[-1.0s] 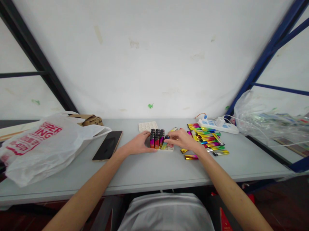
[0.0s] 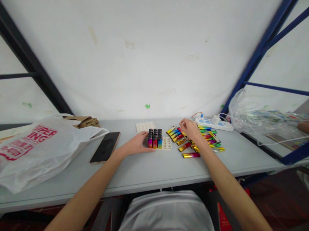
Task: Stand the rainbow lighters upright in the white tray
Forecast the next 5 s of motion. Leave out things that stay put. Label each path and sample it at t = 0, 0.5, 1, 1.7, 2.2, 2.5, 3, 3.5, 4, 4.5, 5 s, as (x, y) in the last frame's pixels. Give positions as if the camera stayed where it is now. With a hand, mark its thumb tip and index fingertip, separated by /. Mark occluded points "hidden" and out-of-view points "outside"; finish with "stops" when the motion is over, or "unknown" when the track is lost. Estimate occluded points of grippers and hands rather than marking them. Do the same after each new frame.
green and gold rainbow lighter: hidden hidden hidden hidden (201, 130) (203, 125) (177, 122) (178, 125) (175, 127) (167, 131) (164, 136)
right hand: (180, 124)/(180, 125) (182, 125)/(182, 124) (196, 130)/(195, 130) (200, 134)/(197, 131) (195, 132)/(197, 132) (195, 124)/(196, 126) (175, 114)/(173, 119) (176, 119)/(179, 127) (173, 120)/(175, 130) (167, 127)/(166, 129) (164, 137)/(163, 135)

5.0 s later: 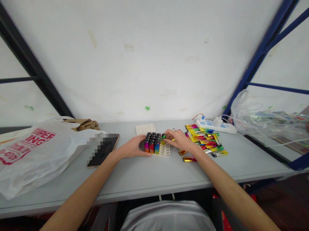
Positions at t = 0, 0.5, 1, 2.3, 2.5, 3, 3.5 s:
red and gold rainbow lighter: hidden hidden (194, 127) (175, 127) (172, 129) (174, 133) (170, 135)
right hand: (164, 140)/(163, 137) (191, 124)/(188, 122) (191, 128)/(190, 125) (172, 125)/(171, 130) (169, 128)/(173, 135) (171, 132)/(176, 138) (168, 132)/(171, 138)

